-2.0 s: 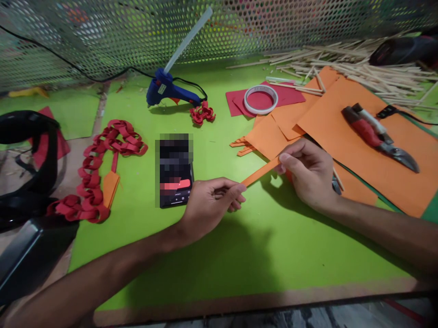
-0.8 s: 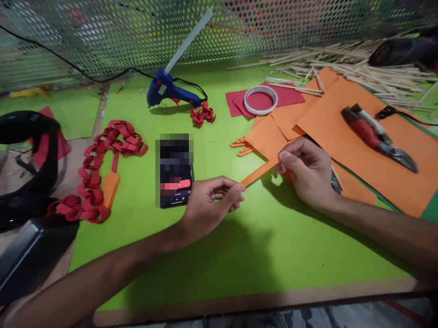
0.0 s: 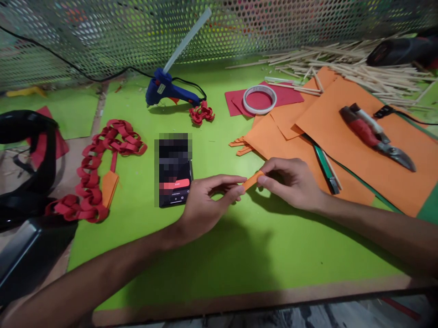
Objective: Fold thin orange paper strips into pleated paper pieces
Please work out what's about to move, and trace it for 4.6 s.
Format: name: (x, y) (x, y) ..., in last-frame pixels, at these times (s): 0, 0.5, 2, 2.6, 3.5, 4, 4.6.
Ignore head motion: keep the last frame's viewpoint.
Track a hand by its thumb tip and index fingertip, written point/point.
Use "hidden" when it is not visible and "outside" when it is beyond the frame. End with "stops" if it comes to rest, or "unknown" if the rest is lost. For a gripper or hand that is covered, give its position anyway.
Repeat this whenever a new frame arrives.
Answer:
left hand: (246, 190)/(247, 180) (249, 194)/(252, 187) (247, 192)/(249, 183) (245, 190)/(247, 183) (235, 190)/(242, 180) (235, 189)/(241, 179) (231, 188)/(238, 175)
right hand: (257, 182)/(260, 181) (250, 197)/(256, 194) (259, 180)/(263, 188) (265, 175)/(269, 184) (272, 170)/(275, 177) stops

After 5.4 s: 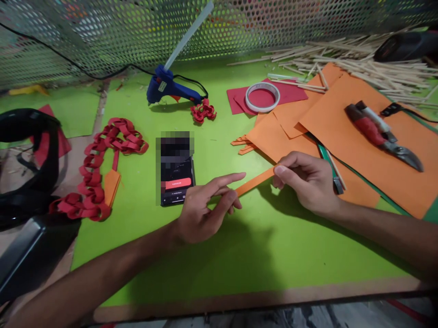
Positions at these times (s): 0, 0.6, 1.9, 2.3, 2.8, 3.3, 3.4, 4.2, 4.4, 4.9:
thin orange paper strip: (253, 183) (251, 184) (248, 194) (248, 194) (249, 193) (249, 192) (249, 191) (249, 190) (249, 188) (254, 180)
left hand: (235, 197)/(246, 174) (228, 192)/(241, 170) (249, 201)/(248, 166) (249, 201)/(248, 167) (248, 201)/(248, 167) (249, 198)/(247, 166) (248, 198)/(247, 166) (246, 197)/(247, 169) (245, 196)/(246, 168) (238, 195)/(239, 167)
right hand: (275, 169)/(279, 176) (275, 169)/(279, 178) (255, 194)/(254, 197) (254, 196)/(254, 197) (254, 196)/(252, 197) (258, 189)/(258, 193) (259, 188)/(259, 192) (261, 185)/(263, 190) (263, 181)/(265, 187) (272, 170)/(274, 177)

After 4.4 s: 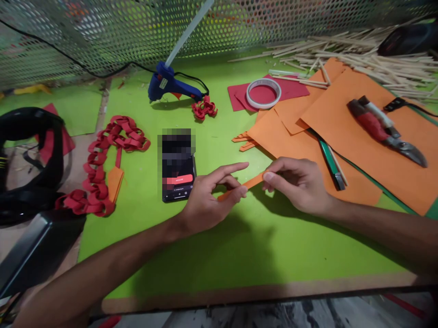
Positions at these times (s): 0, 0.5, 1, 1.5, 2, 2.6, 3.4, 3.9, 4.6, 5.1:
thin orange paper strip: (250, 183) (255, 176) (257, 174) (256, 175) (259, 172) (257, 181) (255, 193) (256, 186) (258, 169) (252, 187)
left hand: (246, 192)/(247, 164) (240, 191)/(241, 163) (236, 190)/(239, 165) (236, 192)/(241, 170) (238, 189)/(241, 167) (248, 209)/(271, 195) (250, 213)/(269, 205) (244, 207)/(258, 195) (238, 195)/(247, 177) (245, 198)/(248, 175)
right hand: (264, 177)/(266, 183) (273, 166)/(275, 173) (277, 161)/(279, 167) (279, 161)/(279, 167) (280, 157)/(280, 163) (258, 202)/(254, 199) (265, 188)/(262, 188) (273, 174)/(269, 174) (287, 146)/(284, 146) (259, 184)/(261, 185)

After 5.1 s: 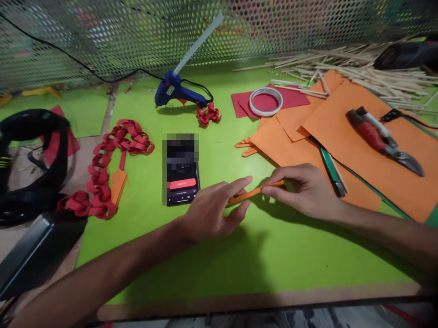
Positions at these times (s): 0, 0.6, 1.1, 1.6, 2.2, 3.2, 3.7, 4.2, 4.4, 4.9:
thin orange paper strip: (255, 192) (251, 198) (250, 199) (252, 199) (250, 201) (256, 202) (252, 208) (260, 223) (257, 219) (249, 208)
left hand: (248, 203)/(252, 180) (246, 199)/(250, 173) (248, 202)/(251, 174) (248, 204)/(253, 178) (250, 208)/(259, 186) (255, 232)/(260, 226) (264, 250)/(265, 235) (256, 233)/(260, 217) (257, 230)/(256, 207) (236, 214)/(243, 197)
right hand: (262, 190)/(264, 190) (263, 199)/(260, 196) (261, 201)/(259, 193) (261, 201)/(258, 195) (264, 200)/(257, 191) (267, 188)/(257, 187) (262, 197)/(254, 199) (256, 196)/(257, 196) (255, 194)/(255, 194) (245, 182)/(246, 183)

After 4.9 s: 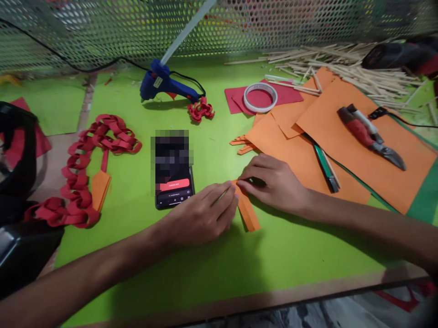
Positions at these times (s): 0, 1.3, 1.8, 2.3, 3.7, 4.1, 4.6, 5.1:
left hand: (232, 215)/(239, 196) (224, 207)/(234, 193) stops
right hand: (242, 181)/(242, 182) (245, 191)/(235, 186) (245, 187)/(237, 182) (244, 189)/(238, 185) stops

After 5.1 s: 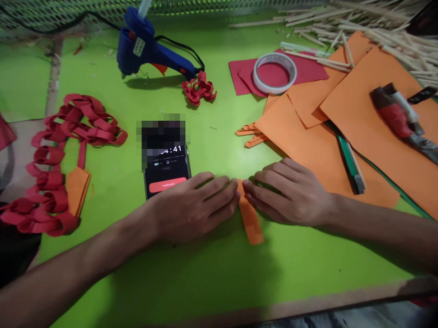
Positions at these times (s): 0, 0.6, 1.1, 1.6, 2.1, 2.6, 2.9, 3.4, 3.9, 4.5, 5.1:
thin orange paper strip: (248, 213) (249, 214) (249, 213) (248, 214) (252, 214) (252, 213) (247, 214) (232, 220) (228, 226) (227, 228) (226, 231)
left hand: (226, 209)/(237, 197) (225, 211)/(235, 199) (223, 211)/(236, 198) (222, 214)/(236, 200) (222, 211)/(238, 203) (224, 212)/(236, 204) (228, 214)/(236, 205) (231, 201)/(234, 191) (232, 196)/(240, 185) (236, 197)/(239, 195) (233, 201)/(244, 191)
right hand: (251, 192)/(252, 191) (251, 193)/(252, 192) (251, 195)/(252, 191) (251, 194)/(251, 190) (252, 198)/(250, 190) (249, 197)/(242, 183) (250, 200)/(245, 187) (250, 203)/(248, 193) (250, 210)/(253, 204) (248, 210)/(251, 205) (248, 211)/(251, 207)

